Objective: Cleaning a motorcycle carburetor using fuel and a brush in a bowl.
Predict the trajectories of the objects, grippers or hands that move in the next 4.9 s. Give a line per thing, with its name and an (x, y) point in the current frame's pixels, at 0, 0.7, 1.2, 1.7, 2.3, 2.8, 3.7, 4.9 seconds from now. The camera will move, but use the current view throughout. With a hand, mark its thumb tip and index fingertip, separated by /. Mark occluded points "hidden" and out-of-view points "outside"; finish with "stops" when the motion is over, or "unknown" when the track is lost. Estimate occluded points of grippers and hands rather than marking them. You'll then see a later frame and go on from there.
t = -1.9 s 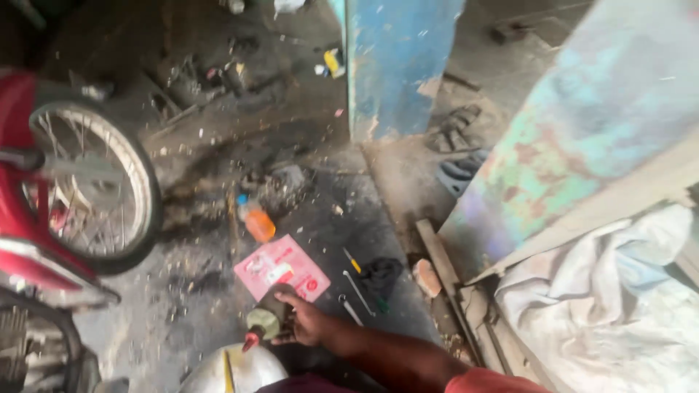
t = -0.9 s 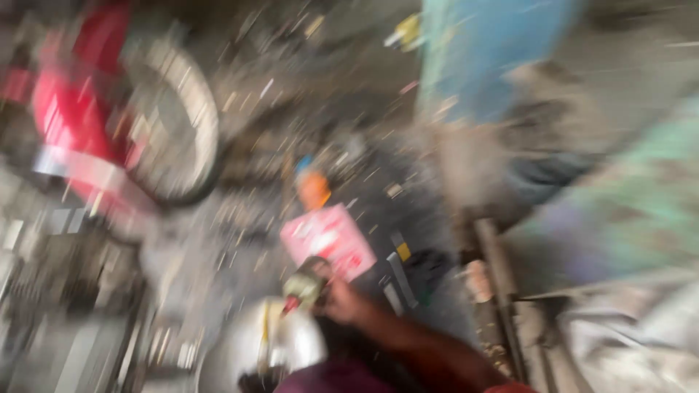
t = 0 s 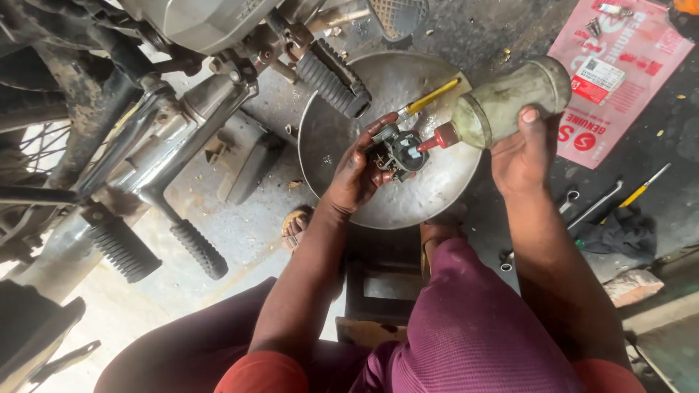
greenish squeeze bottle with red nozzle: (509, 104) (523, 103) (527, 106) (525, 107) (497, 134) (521, 127) (538, 115) (528, 112)
metal carburetor body: (398, 152) (399, 149) (398, 146) (404, 149) (401, 148) (400, 149) (405, 152) (402, 136)
left hand: (352, 154)/(394, 116) (361, 152)/(396, 117) (367, 149)/(395, 115) (371, 152)/(399, 118) (365, 155)/(400, 119) (360, 153)/(399, 115) (409, 187)/(411, 125) (414, 162)/(398, 115)
right hand: (532, 114)/(537, 73) (541, 119)/(561, 77) (538, 124)/(566, 85) (537, 125)/(569, 84) (495, 166)/(562, 108) (516, 155)/(583, 97) (539, 147)/(611, 81) (550, 131)/(548, 92)

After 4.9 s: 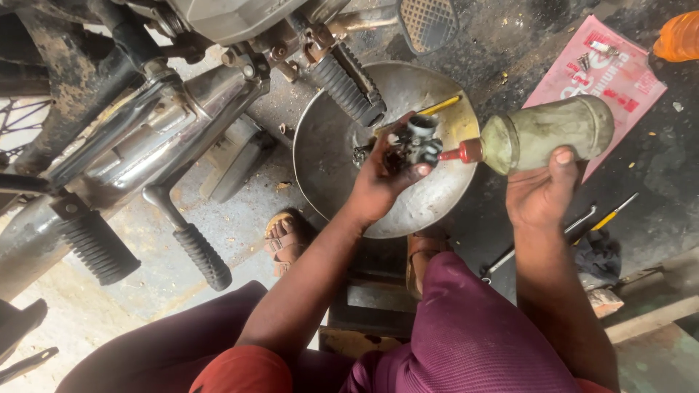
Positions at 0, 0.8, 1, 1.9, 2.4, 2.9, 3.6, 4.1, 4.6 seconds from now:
greenish squeeze bottle with red nozzle: (543, 134) (537, 128) (542, 126) (523, 112) (485, 83) (483, 76) (524, 113) (542, 153) (554, 134)
metal carburetor body: (415, 143) (403, 146) (399, 145) (373, 157) (385, 168) (394, 162) (398, 181) (403, 180) (384, 161)
left hand: (426, 170)/(413, 121) (436, 166)/(394, 124) (429, 164)/(391, 125) (378, 177)/(356, 115) (368, 181)/(386, 99) (376, 174)/(396, 91) (386, 188)/(404, 130) (378, 188)/(408, 147) (390, 195)/(389, 131)
right hand: (565, 155)/(563, 117) (549, 145)/(563, 110) (545, 148)/(576, 111) (534, 137)/(528, 90) (491, 116)/(540, 35) (483, 101)/(528, 30) (504, 161)/(598, 74) (506, 203)/(636, 118) (552, 173)/(631, 107)

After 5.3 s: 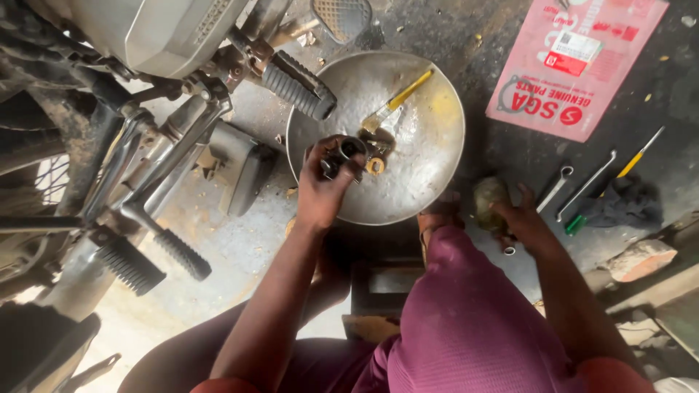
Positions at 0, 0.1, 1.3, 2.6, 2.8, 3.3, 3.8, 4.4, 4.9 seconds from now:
metal carburetor body: (343, 157) (346, 163) (436, 123) (583, 45) (564, 26) stops
yellow-handled brush: (401, 97) (401, 97) (401, 97) (401, 97) (401, 97) (401, 97) (404, 125) (376, 155) (392, 146)
small round metal carburetor float bowl: hidden hidden (369, 159) (369, 159) (369, 159) (345, 151) (342, 151) (333, 153) (336, 156)
left hand: (361, 165)/(344, 144) (363, 161)/(349, 147) (462, 110)/(457, 100) (599, 86)/(613, 37) (543, 78)/(551, 51) (350, 168)/(340, 138) (344, 159)/(333, 143) (311, 145)/(325, 139) (308, 143)/(324, 139)
right hand: (497, 203)/(509, 191) (489, 210)/(517, 187) (579, 216)/(579, 205) (604, 201)/(592, 193) (604, 183)/(595, 179) (389, 129)/(382, 120) (413, 129)/(407, 119) (379, 165)/(366, 151) (380, 150)/(374, 141)

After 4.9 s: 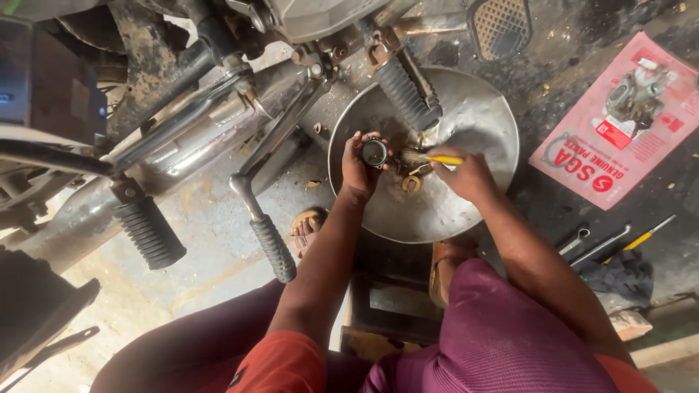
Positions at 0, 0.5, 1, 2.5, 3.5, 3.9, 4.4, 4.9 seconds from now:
yellow-handled brush: (437, 159) (448, 160) (436, 151) (443, 152) (450, 152) (445, 161) (455, 147) (455, 150)
small round metal carburetor float bowl: (374, 153) (404, 150) (415, 145) (416, 143) (423, 146) (418, 146) (421, 139) (424, 144)
left hand: (359, 133)/(376, 133) (389, 127)/(409, 132) (405, 130)/(418, 137) (404, 121)/(416, 123) (416, 127)/(428, 130) (415, 122)/(430, 140) (392, 116)/(428, 123) (409, 122)/(428, 126)
right hand: (433, 160)/(430, 151) (438, 161)/(437, 150) (428, 158)/(426, 144) (421, 161)/(422, 151) (440, 149)/(445, 144) (435, 162)/(435, 151) (433, 157)/(443, 153) (432, 158)/(437, 151)

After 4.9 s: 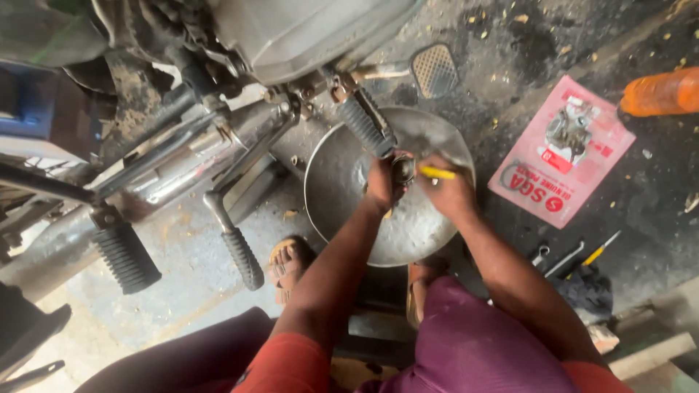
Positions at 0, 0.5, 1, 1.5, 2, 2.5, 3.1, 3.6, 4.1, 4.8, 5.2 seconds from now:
yellow-handled brush: (431, 171) (418, 189) (427, 183) (427, 171) (411, 185) (432, 183) (436, 177) (425, 185) (440, 176) (479, 194) (496, 196)
small round metal carburetor float bowl: (403, 168) (398, 168) (401, 166) (396, 173) (398, 161) (400, 164) (406, 173) (398, 172) (402, 159) (379, 182) (383, 197)
left hand: (389, 147)/(406, 151) (400, 149)/(404, 158) (400, 154)/(405, 160) (393, 146)/(405, 156) (396, 148)/(410, 154) (364, 137)/(398, 141) (399, 156)/(412, 159) (391, 155)/(403, 163) (392, 146)/(399, 152) (380, 172)/(384, 165) (378, 199)/(385, 169)
right hand: (411, 177)/(415, 171) (411, 184)/(413, 173) (410, 190)/(410, 181) (412, 172)/(418, 164) (407, 186)/(408, 175) (409, 178)/(418, 174) (414, 182)/(419, 174) (418, 180)/(420, 171) (417, 181)/(424, 176) (462, 194)/(467, 189) (478, 195)/(485, 191)

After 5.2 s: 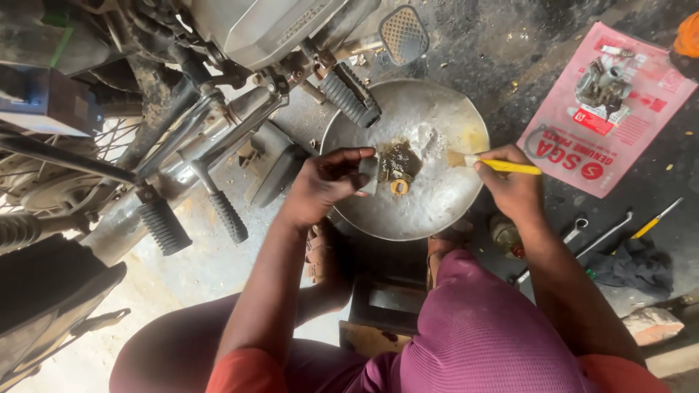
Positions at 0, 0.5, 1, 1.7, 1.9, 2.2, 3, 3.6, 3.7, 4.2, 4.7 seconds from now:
yellow-handled brush: (495, 165) (457, 156) (403, 179) (418, 158) (418, 155) (431, 175) (416, 188) (419, 159) (407, 174) (414, 160) (408, 176)
small round metal carburetor float bowl: (368, 174) (373, 157) (394, 160) (394, 163) (392, 158) (376, 158) (388, 172) (389, 164) stops
left hand: (362, 175)/(369, 148) (365, 161)/(371, 143) (379, 147)/(402, 149) (363, 143)/(406, 147) (361, 141)/(401, 145) (365, 146)/(377, 148) (353, 146)/(403, 155) (368, 144)/(386, 147) (367, 145)/(387, 147) (376, 146)/(389, 150) (383, 144)/(398, 148)
right hand: (475, 165)/(482, 161) (441, 159)/(444, 151) (399, 173)/(396, 158) (407, 163)/(410, 151) (411, 159)/(415, 149) (430, 172)/(428, 156) (404, 168)/(395, 161) (401, 161)/(399, 148) (395, 170)/(392, 157) (402, 161)/(397, 151) (402, 168)/(393, 155)

